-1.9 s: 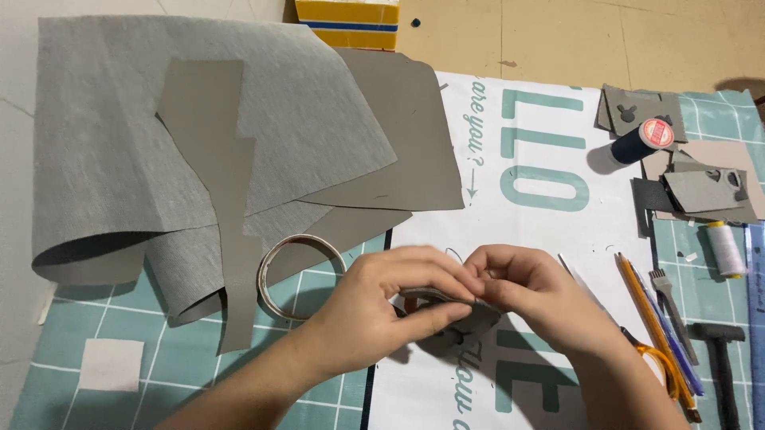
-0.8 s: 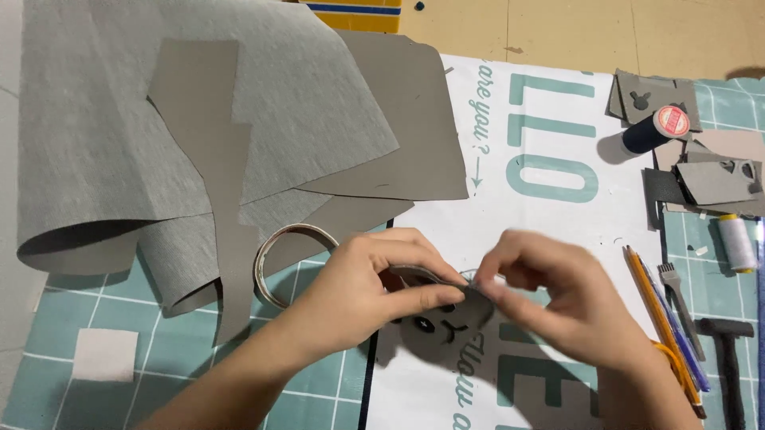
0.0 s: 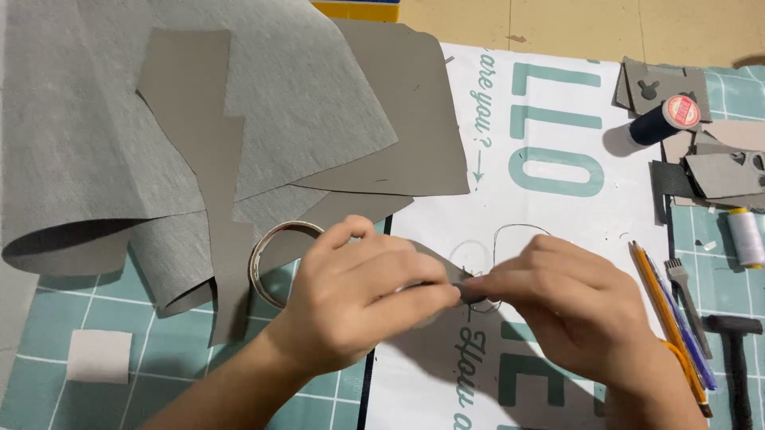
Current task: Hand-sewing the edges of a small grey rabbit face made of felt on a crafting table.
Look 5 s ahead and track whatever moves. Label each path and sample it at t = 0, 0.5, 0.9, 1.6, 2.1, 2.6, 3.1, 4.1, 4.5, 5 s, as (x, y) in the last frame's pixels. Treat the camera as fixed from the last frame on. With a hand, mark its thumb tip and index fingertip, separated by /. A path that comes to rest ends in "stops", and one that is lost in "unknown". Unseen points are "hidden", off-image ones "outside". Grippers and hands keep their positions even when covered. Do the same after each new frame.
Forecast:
grey felt rabbit face: (460, 293) (443, 278) (442, 278) (442, 279) (442, 278) (427, 305) (449, 316) (434, 341) (427, 314) (437, 311)
sewing needle with dark thread: (501, 269) (490, 323) (491, 327) (490, 331) (492, 331) (491, 306) (480, 296) (455, 280) (451, 251) hidden
left hand: (440, 268)/(444, 293) (453, 298)/(427, 332) (450, 302)/(435, 338) (453, 315)/(443, 337) (453, 312)/(441, 334) (461, 312)/(464, 298) (447, 304)/(459, 298) (444, 289)/(435, 302) (431, 260)/(424, 270) (441, 265)/(427, 277)
right hand: (501, 281)/(478, 274) (560, 285)/(519, 307) (536, 300)/(516, 305) (524, 306)/(512, 310) (520, 303)/(511, 307) (524, 271)/(504, 290) (512, 273)/(494, 285) (462, 284)/(462, 290) (464, 274)/(452, 265) (466, 272)/(454, 265)

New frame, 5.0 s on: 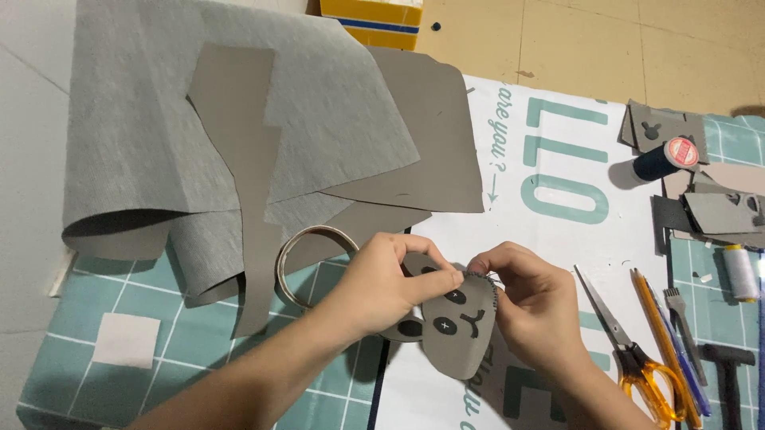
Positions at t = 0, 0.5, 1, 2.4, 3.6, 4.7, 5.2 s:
grey felt rabbit face: (454, 320) (442, 301) (444, 311) (451, 311) (422, 343) (450, 344) (444, 360)
sewing needle with dark thread: hidden hidden hidden hidden hidden (468, 286) (558, 236)
left hand: (462, 277)/(448, 287) (455, 256)/(445, 266) (460, 268)/(446, 279) (459, 273)/(445, 280) (445, 291)/(437, 291) (453, 295)/(441, 304) (463, 313)/(447, 325)
right hand: (481, 287)/(471, 279) (471, 287)/(460, 281) (478, 292)/(468, 291) (477, 278)/(465, 275) (549, 230)/(549, 244) (480, 292)/(475, 300) (563, 236)/(565, 233)

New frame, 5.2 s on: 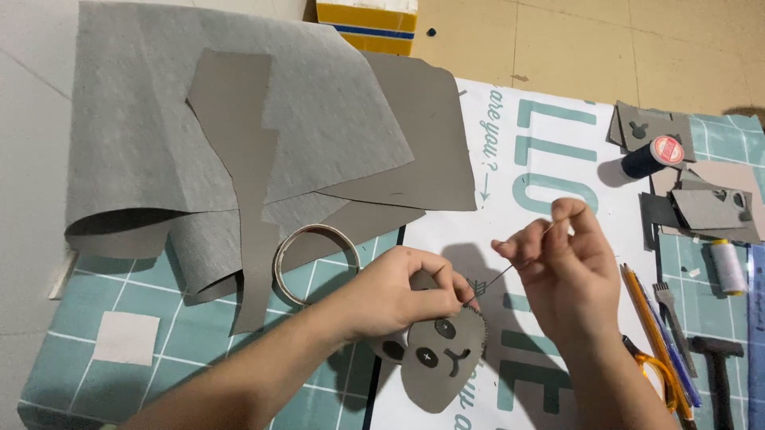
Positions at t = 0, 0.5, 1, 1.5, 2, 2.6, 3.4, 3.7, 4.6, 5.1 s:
grey felt rabbit face: (439, 350) (438, 380) (452, 374) (448, 363) (445, 347) (459, 351) (464, 368) (464, 369) (469, 373) (471, 376)
sewing needle with dark thread: (547, 229) (613, 203) (675, 192) (572, 246) (472, 298) (480, 295) (486, 281) (485, 282) (489, 279) (494, 267)
left hand: (456, 305)/(441, 316) (460, 340)/(446, 337) (461, 347)/(450, 343) (459, 332)/(451, 331) (452, 313)/(446, 313) (475, 312)/(473, 312) (482, 336)/(490, 328) (479, 336)/(493, 326) (483, 344)/(485, 337) (485, 345)/(490, 341)
right hand: (552, 229)/(553, 226) (591, 214)/(619, 206) (636, 204)/(665, 198) (759, 227)/(745, 240) (481, 306)/(475, 303) (487, 284)/(484, 289) (497, 269)/(492, 277) (493, 270)/(492, 281) (509, 264)/(497, 276) (505, 259)/(505, 269)

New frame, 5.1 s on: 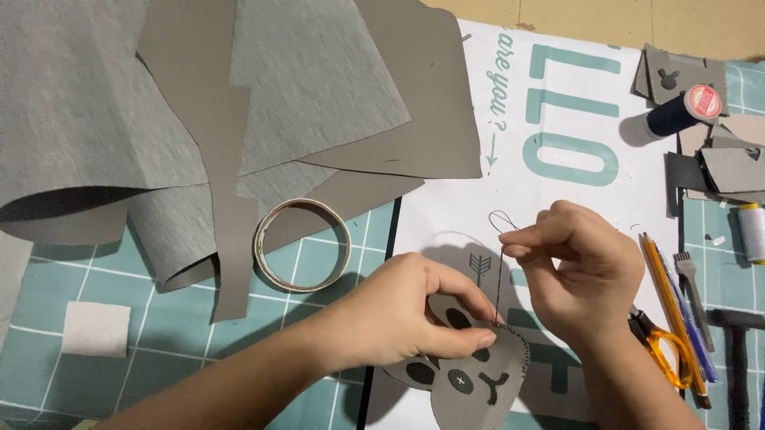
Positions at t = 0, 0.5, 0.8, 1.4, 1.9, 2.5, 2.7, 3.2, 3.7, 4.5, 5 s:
grey felt rabbit face: (475, 371) (466, 366) (459, 350) (446, 296) (442, 288) (437, 241) (434, 241) (436, 247) (428, 283) (444, 301) (468, 283)
sewing needle with dark thread: (502, 245) (517, 232) (509, 218) (477, 256) (480, 254) (475, 232) (472, 232) (476, 236) (461, 241) (544, 221) (536, 268)
left hand: (492, 338)/(497, 330) (486, 334)/(490, 330) (490, 305)/(486, 309) (462, 240)/(463, 244) (463, 230)/(465, 237) (437, 219)/(435, 189) (436, 214)/(432, 208) (443, 224)/(440, 204) (453, 256)/(451, 248) (465, 280)/(470, 276) (444, 250)/(485, 264)
right hand: (515, 235)/(515, 247) (532, 222)/(532, 238) (523, 215)/(521, 218) (483, 264)/(493, 281) (487, 262)/(484, 265) (483, 234)/(481, 244) (482, 228)/(476, 246) (482, 238)/(477, 237) (473, 245)/(465, 254) (559, 235)/(548, 210) (570, 237)/(545, 260)

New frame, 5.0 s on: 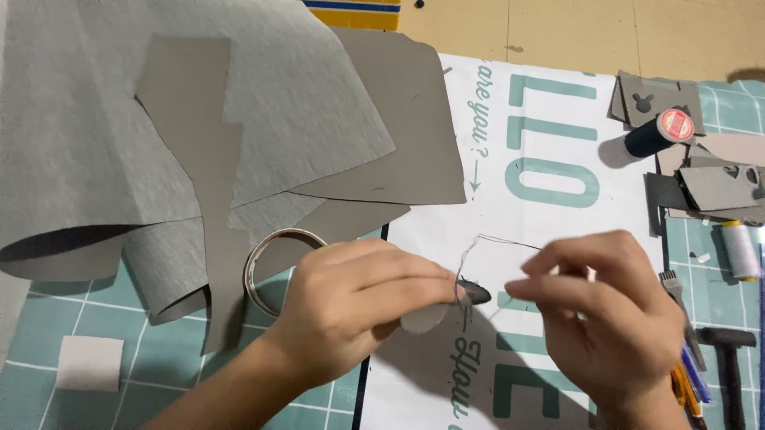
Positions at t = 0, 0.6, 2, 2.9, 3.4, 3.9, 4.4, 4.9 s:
grey felt rabbit face: (440, 311) (443, 309) (453, 320) (452, 317) (451, 315) (450, 313) (451, 360) (434, 364)
sewing needle with dark thread: (508, 293) (494, 339) (541, 364) (504, 388) (501, 384) (501, 380) (494, 359) (479, 324)
left hand: (417, 279)/(455, 292) (440, 315)/(456, 324) (463, 384)/(465, 390) (452, 377)/(466, 393) (445, 369)/(467, 386) (445, 375)/(467, 378) (442, 342)/(454, 349) (451, 336)/(453, 329)
right hand: (539, 262)/(516, 285) (557, 296)/(517, 323) (565, 317)/(573, 338) (538, 358)/(525, 364) (534, 353)/(520, 359) (540, 346)/(522, 358) (538, 320)/(512, 339) (496, 312)/(485, 311)

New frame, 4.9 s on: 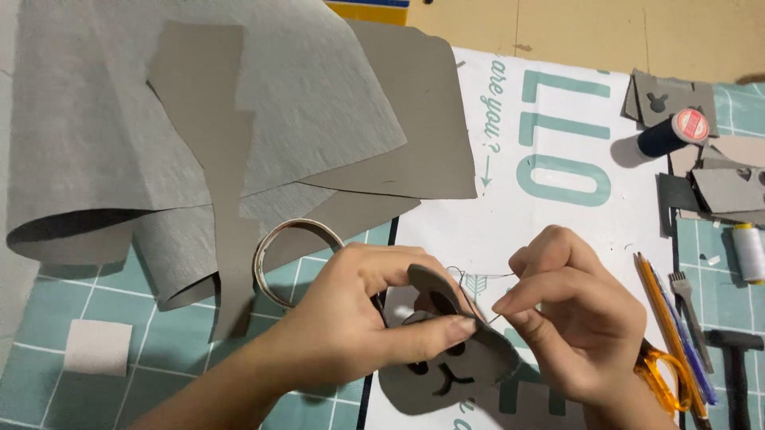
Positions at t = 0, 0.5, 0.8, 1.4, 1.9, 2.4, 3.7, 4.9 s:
grey felt rabbit face: (452, 356) (436, 350) (443, 347) (437, 349) (438, 331) (431, 298) (428, 292) (422, 336)
sewing needle with dark thread: (495, 318) (464, 286) (472, 283) (466, 287) (461, 274) (445, 252) (455, 246) (470, 246)
left hand: (469, 329)/(471, 321) (454, 303)/(435, 307) (462, 296)/(448, 305) (460, 301)/(437, 304) (446, 282)/(425, 294) (436, 264)/(420, 273) (443, 248)/(444, 249) (451, 283)/(465, 263)
right hand: (512, 306)/(501, 305) (481, 301)/(469, 302) (488, 295)/(479, 299) (478, 302)/(480, 306) (466, 284)/(464, 284) (456, 260)/(446, 261) (470, 268)/(456, 261) (485, 250)/(477, 214)

